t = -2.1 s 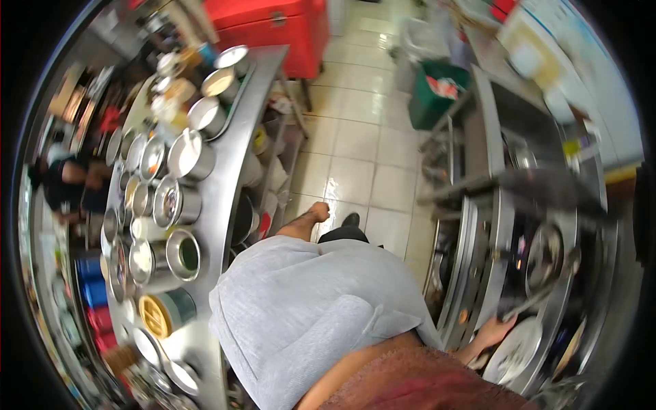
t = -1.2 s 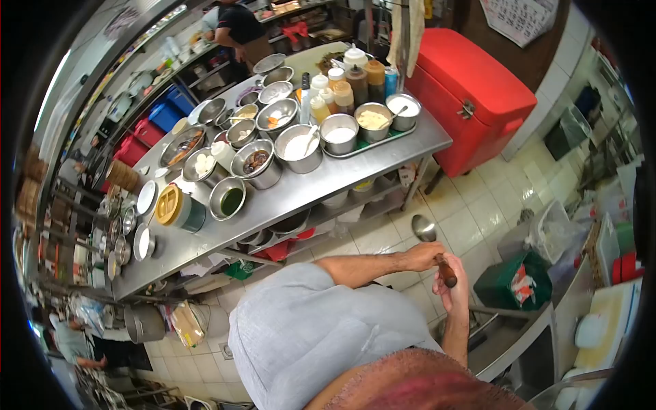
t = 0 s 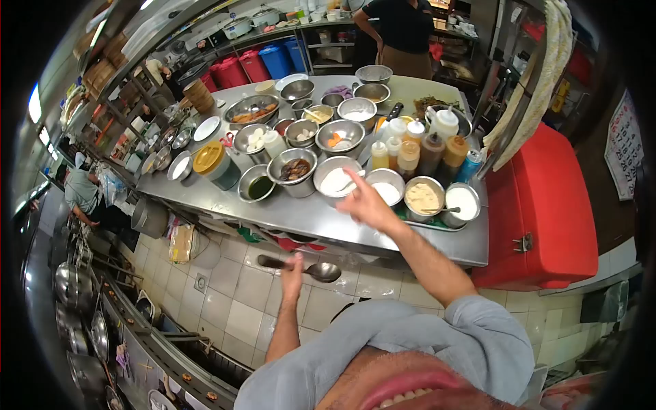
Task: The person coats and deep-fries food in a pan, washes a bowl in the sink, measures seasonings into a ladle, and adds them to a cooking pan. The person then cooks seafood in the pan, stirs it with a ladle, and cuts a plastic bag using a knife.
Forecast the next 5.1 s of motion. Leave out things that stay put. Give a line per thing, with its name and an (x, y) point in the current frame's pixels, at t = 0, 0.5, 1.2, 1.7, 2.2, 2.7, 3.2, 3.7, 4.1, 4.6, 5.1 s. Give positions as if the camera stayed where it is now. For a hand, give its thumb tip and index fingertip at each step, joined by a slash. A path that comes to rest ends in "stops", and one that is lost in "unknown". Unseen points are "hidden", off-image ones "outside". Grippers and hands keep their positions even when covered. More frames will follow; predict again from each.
long steel ladle with wooden handle: (300, 269) (264, 287) (255, 265) (285, 247) (292, 246) (292, 243) (294, 240) (306, 239) (322, 242) (326, 239) (328, 236)
small metal spoon: (443, 210) (443, 210) (432, 209) (434, 205) (385, 198) (379, 201) (383, 199) (390, 221) (433, 216) (435, 211) (434, 209)
left hand: (299, 253)/(300, 264) (255, 268)/(264, 279) (221, 252)/(238, 264) (264, 232)/(280, 243) (285, 226)/(296, 240) (284, 224)/(296, 237) (280, 222)/(293, 236) (278, 223)/(292, 237) (298, 225)/(310, 240) (306, 222)/(318, 237) (307, 217)/(320, 233)
right hand: (339, 202)/(344, 166) (452, 211)/(463, 206) (437, 228)/(437, 224) (440, 217)/(437, 212) (392, 202)/(391, 199) (390, 205)/(388, 205) (404, 202)/(398, 203) (427, 223)/(420, 223) (446, 214)/(442, 216) (451, 213)/(446, 214) (459, 209)/(452, 210)

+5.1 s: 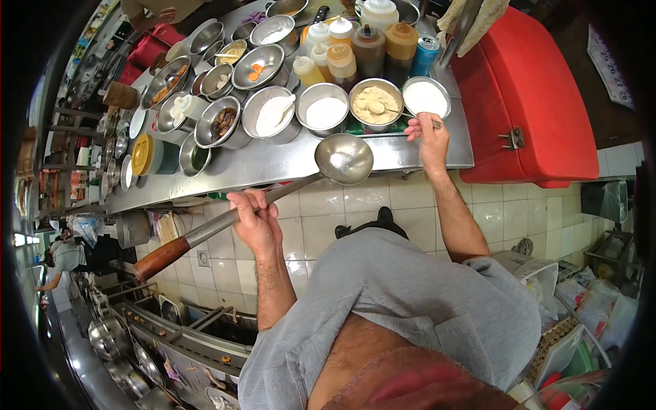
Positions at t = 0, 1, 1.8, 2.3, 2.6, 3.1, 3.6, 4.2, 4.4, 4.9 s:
long steel ladle with wooden handle: (258, 202) (270, 198) (283, 186) (290, 186) (288, 186) (245, 218) (213, 253) (201, 244) (197, 239) (206, 239)
small metal spoon: (395, 112) (391, 116) (435, 110) (434, 109) (436, 107) (386, 110) (386, 110) (386, 110) (386, 110) hidden
squeeze bottle of amber liquid: (342, 66) (342, 66) (342, 66) (342, 66) (342, 66) (342, 66) (340, 66) outside (295, 92) (302, 116)
left hand: (225, 194)/(250, 201) (237, 186)/(263, 196) (249, 173)/(270, 187) (259, 171)/(281, 185) (258, 173)/(281, 187) (212, 212)/(235, 219) (175, 259)/(196, 260) (155, 264)/(177, 264) (154, 258)/(177, 257) (160, 260)/(184, 256)
right hand: (423, 112)/(415, 114) (410, 113)/(405, 115) (453, 125)/(448, 122) (458, 115)/(450, 115) (472, 118)/(464, 118) (421, 85)/(435, 73) (331, 64)/(315, 55) outside (304, 105)/(277, 82) (309, 114)/(290, 114)

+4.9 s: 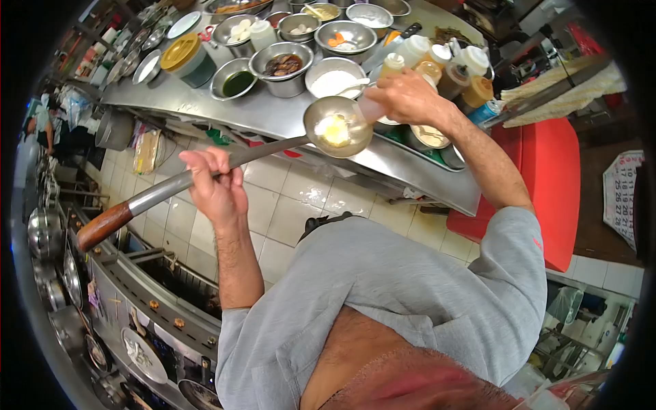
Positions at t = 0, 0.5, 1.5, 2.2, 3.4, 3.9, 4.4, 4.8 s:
long steel ladle with wooden handle: (234, 161) (179, 210) (184, 366) (200, 378) (232, 389) (218, 399) stops
squeeze bottle of amber liquid: (381, 101) (427, 68) hidden hidden hidden (423, 79) (423, 79) hidden
left hand: (180, 153)/(210, 164) (144, 226)/(162, 230) (197, 383)/(195, 395) outside outside unknown
right hand: (394, 103)/(377, 93) (410, 42)/(417, 14) (185, 374)/(182, 372) (195, 389)/(195, 386) outside/(241, 404) unknown

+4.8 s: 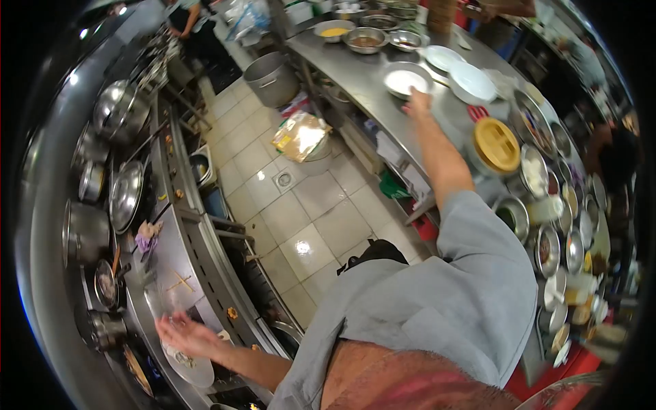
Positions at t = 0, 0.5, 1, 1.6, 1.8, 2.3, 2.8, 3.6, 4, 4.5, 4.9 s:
shallow steel bowl of white slurry: (406, 81) (360, 84) (247, 315) outside outside outside outside outside outside outside outside
left hand: (161, 323)/(158, 315) (240, 197)/(236, 194) (244, 342)/(245, 327) outside outside outside outside outside outside outside outside
right hand: (412, 85)/(420, 91) (377, 86)/(377, 80) (246, 282)/(234, 286) outside outside outside outside outside stops

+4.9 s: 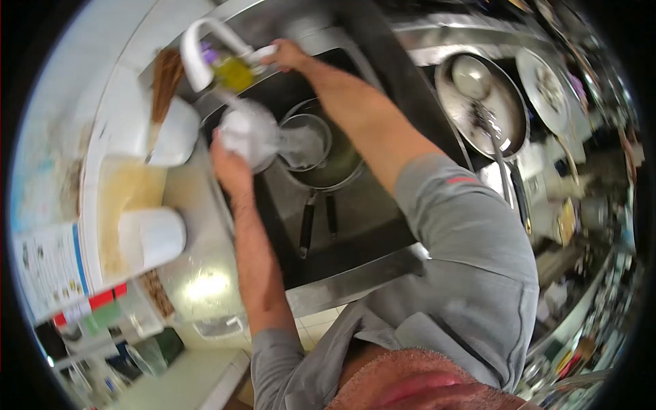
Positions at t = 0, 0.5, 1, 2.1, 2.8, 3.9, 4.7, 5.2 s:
long steel ladle with wooden handle: (493, 138) (493, 138) (493, 138) (511, 167) (507, 135) (513, 177) (507, 182) (511, 170)
shallow steel bowl of white slurry: (247, 135) (281, 132) (271, 134) (237, 308) (226, 288) (231, 300) (223, 283) (229, 267)
left hand: (230, 150)/(219, 127) (270, 149)/(259, 138) (263, 154)/(252, 143) (236, 297)/(223, 302) (234, 271)/(203, 262) (241, 282)/(210, 272) (208, 285)/(191, 291) (217, 267)/(216, 259)
right hand: (258, 62)/(269, 46) (258, 61)/(270, 45) (256, 46)/(267, 59) (534, 239)/(536, 230) (527, 233)/(529, 216) (541, 252)/(537, 238) (537, 260)/(531, 238) (552, 241)/(550, 223)

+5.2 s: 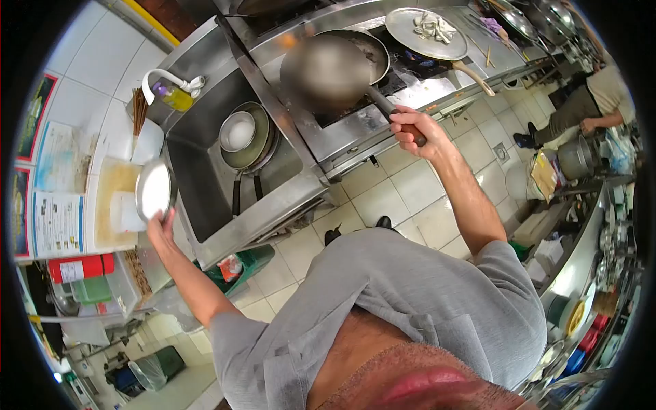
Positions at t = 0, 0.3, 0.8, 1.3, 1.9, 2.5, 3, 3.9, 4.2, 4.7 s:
long steel ladle with wooden handle: (375, 97) (391, 98) (387, 90) (382, 85) (376, 89) (379, 89) (372, 95) (373, 102) (372, 107) (392, 104)
shallow steel bowl of white slurry: (156, 192) (174, 101) (276, 25) (286, 30) (285, 25) (281, 18) (181, 86) (161, 224) stops
left hand: (158, 207)/(160, 206) (169, 124)/(172, 123) (258, 39)/(254, 36) (267, 35)/(258, 28) (267, 31)/(254, 22) (266, 30)/(249, 20) (181, 114)/(180, 106) (182, 183)/(184, 183) (187, 143)/(184, 135) (253, 98)/(252, 86)
right hand: (393, 115)/(394, 106) (406, 130)/(406, 110) (417, 116)/(412, 107) (403, 133)/(406, 115) (402, 128)/(402, 114) (389, 145)/(395, 122) (386, 143)/(392, 125) (388, 122)/(390, 113) (383, 137)/(388, 125) (405, 133)/(402, 118)

